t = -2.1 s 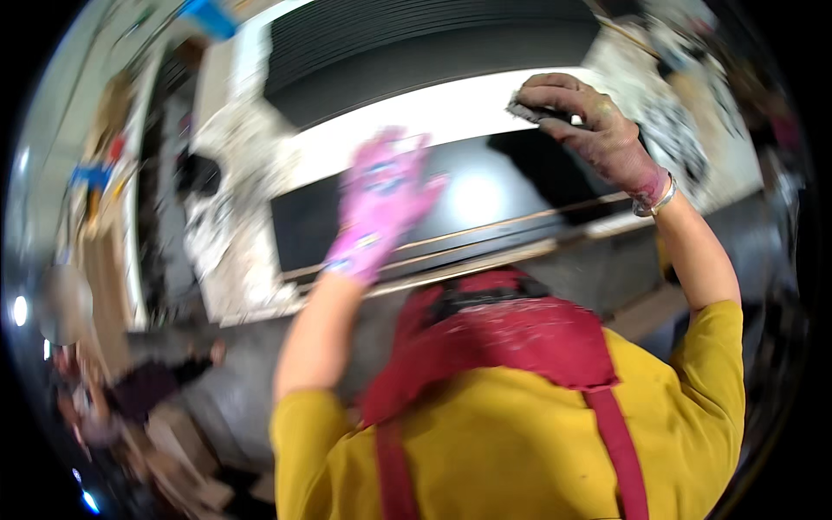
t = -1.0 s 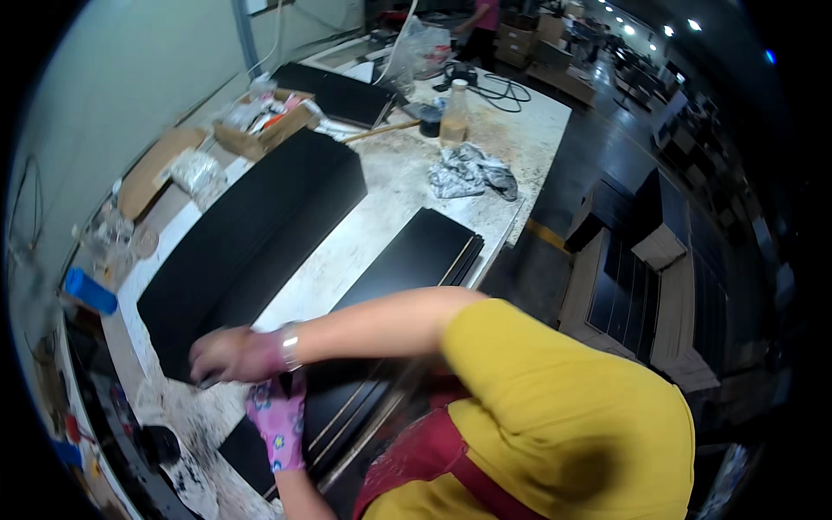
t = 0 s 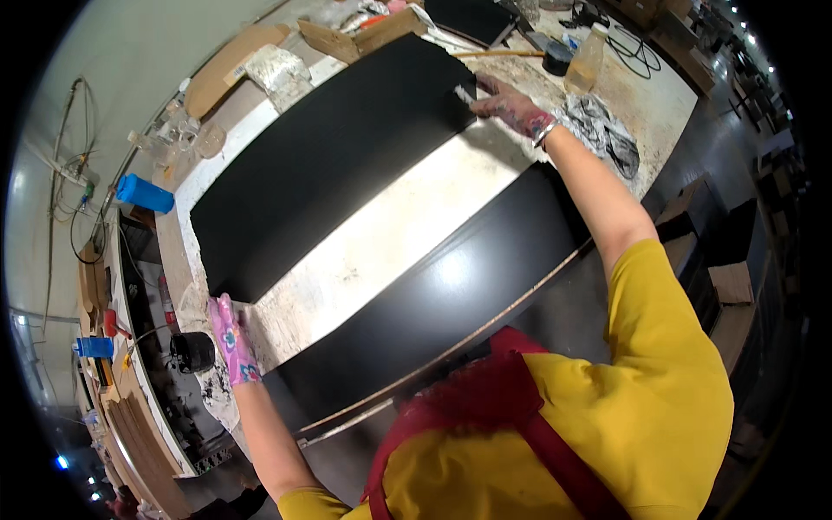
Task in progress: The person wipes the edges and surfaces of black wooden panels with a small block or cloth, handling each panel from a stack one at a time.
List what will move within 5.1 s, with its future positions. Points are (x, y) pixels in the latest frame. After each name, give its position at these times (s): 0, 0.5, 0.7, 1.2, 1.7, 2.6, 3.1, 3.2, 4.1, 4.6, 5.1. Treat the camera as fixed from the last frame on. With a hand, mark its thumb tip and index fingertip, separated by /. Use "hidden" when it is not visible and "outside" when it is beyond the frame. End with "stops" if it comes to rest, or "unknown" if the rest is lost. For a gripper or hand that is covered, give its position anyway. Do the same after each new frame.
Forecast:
small sanding block: (465, 97) (563, 146) (569, 149) (599, 214) (340, 370) (343, 397) (434, 334) (479, 303) (292, 417) (252, 309) (467, 98)
black wooden panel: (348, 188) (432, 277) (447, 289) (456, 280) (399, 321) (403, 293) (439, 293) (443, 283) (438, 276) (428, 283) (442, 300)
left hand: (220, 298)/(211, 295) (208, 378)/(211, 370) (264, 358)/(238, 338) (386, 301)/(368, 277) (324, 329)/(310, 311) (288, 341)/(284, 337) (327, 330)/(326, 317) (324, 331)/(327, 314) (395, 331)/(364, 302) (405, 323)/(368, 286) (225, 284)/(220, 284)
right hand: (469, 107)/(473, 79) (575, 159)/(559, 130) (580, 163)/(564, 137) (607, 225)/(593, 200) (365, 356)/(326, 365) (357, 398)/(345, 391) (467, 349)/(440, 339) (508, 321)/(484, 310) (305, 408)/(285, 415) (261, 302)/(244, 306) (485, 98)/(479, 70)

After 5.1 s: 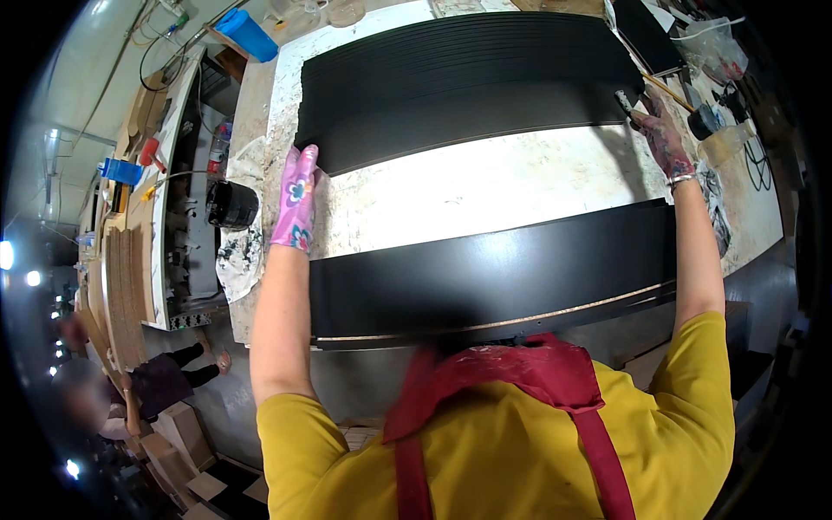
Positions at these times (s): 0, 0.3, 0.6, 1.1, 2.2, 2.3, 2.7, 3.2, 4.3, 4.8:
small sanding block: (625, 104) (619, 104) (635, 103) (664, 159) (696, 249) (715, 236) (676, 202) (586, 283) (360, 330) (467, 297)
black wooden panel: (468, 113) (471, 110) (486, 119) (515, 162) (541, 238) (556, 247) (560, 241) (498, 258) (489, 245) (516, 239)
left hand: (310, 147)/(299, 146) (305, 146)/(300, 151) (287, 138)/(289, 143) (339, 170)/(336, 191) (278, 303)/(271, 277) (286, 284)/(274, 248) (465, 231)/(460, 189) (392, 237)/(388, 214) (376, 235)/(378, 223) (465, 229)/(465, 193)
right hand: (644, 115)/(645, 88) (632, 113)/(636, 90) (655, 114)/(642, 89) (666, 156)/(666, 140) (715, 248)/(699, 224) (726, 234)/(716, 213) (680, 210)/(678, 192) (608, 303)/(593, 282) (390, 340)/(373, 325) (488, 330)/(478, 315)

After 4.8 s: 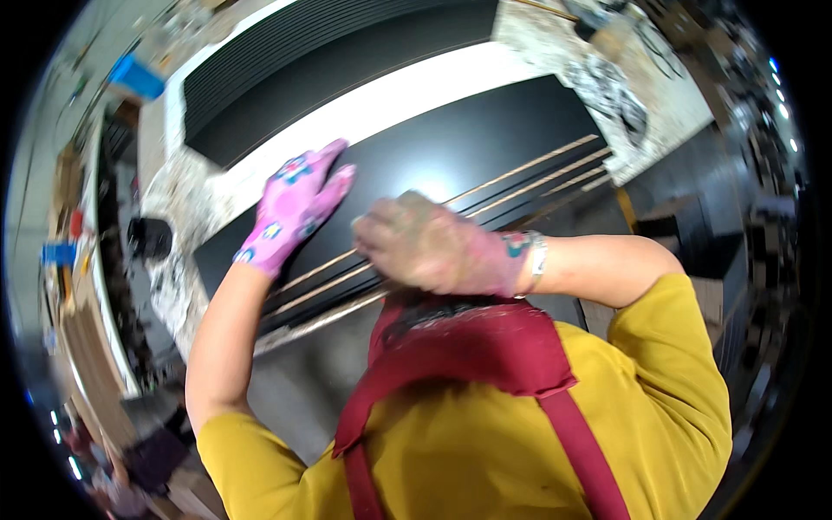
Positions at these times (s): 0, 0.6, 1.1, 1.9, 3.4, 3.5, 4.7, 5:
small sanding block: (360, 234) (633, 127) (594, 97) (196, 206) (501, 20) (498, 20) (589, 108) (636, 143)
black wooden panel: (410, 175) (431, 175) (408, 180) (355, 210) (413, 214) (413, 214) hidden hidden
black wooden panel: (338, 71) (338, 71) (338, 71) (338, 71) (346, 74) (345, 73) (444, 168) (406, 174)
left hand: (346, 174)/(340, 144) (333, 172)/(342, 142) (331, 173)/(329, 148) (358, 155)/(346, 148) (207, 138)/(193, 157) (207, 138)/(195, 159) (359, 180)/(359, 128) (345, 181)/(336, 138)
right hand: (396, 262)/(378, 248) (635, 141)/(624, 130) (602, 109)/(589, 81) (205, 192)/(193, 195) (508, 19)/(506, 7) (508, 19)/(507, 7) (599, 118)/(591, 107) (638, 162)/(626, 135)

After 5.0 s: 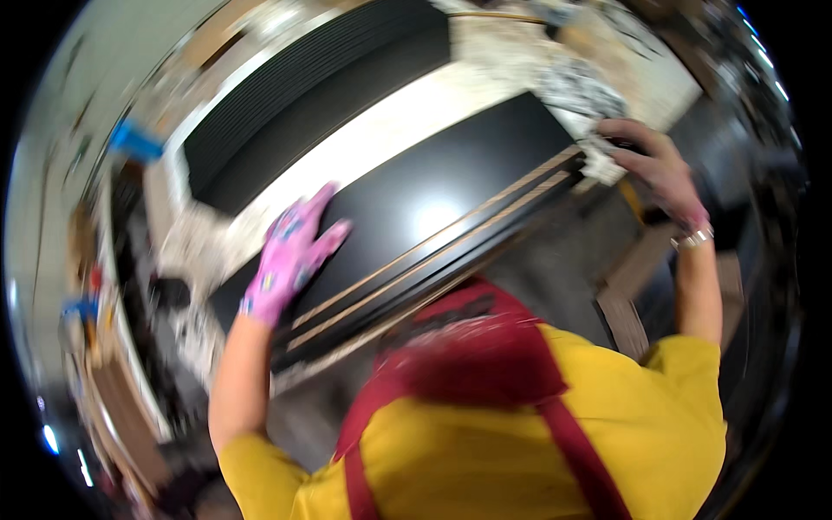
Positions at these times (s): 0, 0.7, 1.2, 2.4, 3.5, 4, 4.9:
small sanding block: (611, 143) (239, 347) (268, 324) (554, 153) (207, 301) (243, 341) (462, 188)
black wooden panel: (397, 208) (344, 234) (346, 234) (407, 207) (339, 252) (352, 237) (398, 217)
left hand: (338, 224)/(326, 185) (249, 260)/(248, 263) (258, 253)/(260, 249) (233, 264)/(234, 260) (366, 211)/(337, 174) (367, 214)/(337, 180) (309, 225)/(301, 199)
right hand: (615, 161)/(599, 137) (259, 343)/(240, 343) (291, 330)/(279, 321) (582, 163)/(565, 152) (218, 305)/(217, 304) (260, 334)/(249, 342) (488, 212)/(466, 199)

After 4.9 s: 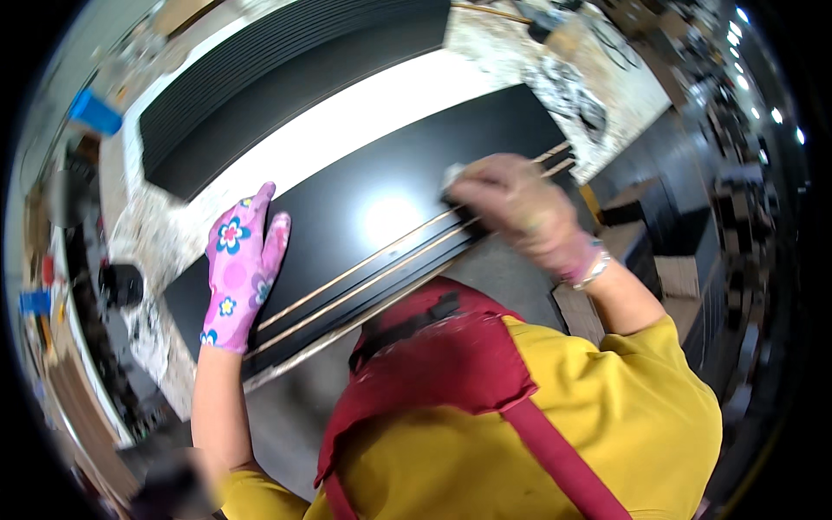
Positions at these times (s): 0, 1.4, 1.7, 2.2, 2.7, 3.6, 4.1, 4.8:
small sanding block: (454, 181) (572, 140) (606, 154) (543, 227) (560, 213) (433, 13) outside (543, 83)
black wooden panel: (370, 208) (409, 178) (409, 181) (417, 182) (418, 188) (417, 183) (417, 183) hidden
black wooden panel: (293, 88) (293, 88) (293, 88) (293, 88) (293, 88) (312, 85) (302, 78) (411, 184)
left hand: (276, 216)/(268, 186) (301, 208)/(296, 168) (309, 198)/(297, 170) (374, 159)/(344, 150) (383, 174)/(377, 145) (157, 204)/(151, 194) (101, 227)/(101, 225) (323, 212)/(314, 153)
right hand: (480, 208)/(459, 192) (583, 156)/(572, 141) (613, 160)/(608, 143) (550, 240)/(536, 217) (565, 221)/(549, 190) (421, 22)/(416, 14) outside (547, 90)/(539, 80)

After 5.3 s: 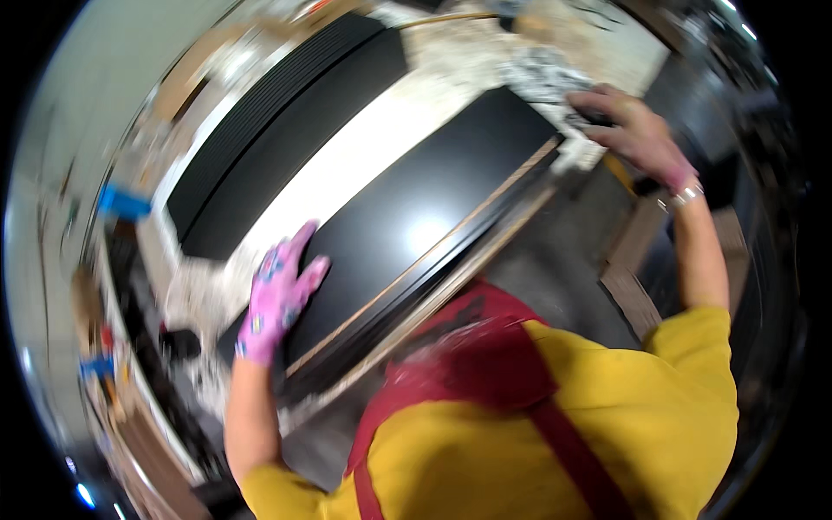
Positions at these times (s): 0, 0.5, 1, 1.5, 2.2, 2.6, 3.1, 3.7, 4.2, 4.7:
small sanding block: (588, 117) (525, 165) (439, 231) (351, 298) (598, 116) (509, 174) (563, 132) (593, 132) (551, 153) (524, 176)
black wooden panel: (397, 214) (360, 242) (365, 246) (381, 245) (406, 227) (403, 227) (405, 222) (407, 222) (391, 219) (370, 220)
left hand: (315, 261)/(301, 230) (242, 306)/(246, 292) (262, 293)/(262, 276) (260, 298)/(260, 282) (246, 305)/(251, 289) (248, 304)/(253, 287) (247, 304)/(251, 288) (244, 306)/(247, 291) (245, 303)/(247, 286) (259, 288)/(257, 272)
right hand: (591, 139)/(570, 102) (273, 375)/(241, 380) (266, 384)/(248, 377) (380, 301)/(355, 293) (603, 132)/(586, 107) (537, 173)/(510, 162) (575, 141)/(557, 127) (604, 131)/(591, 116) (545, 172)/(553, 138) (508, 195)/(520, 160)

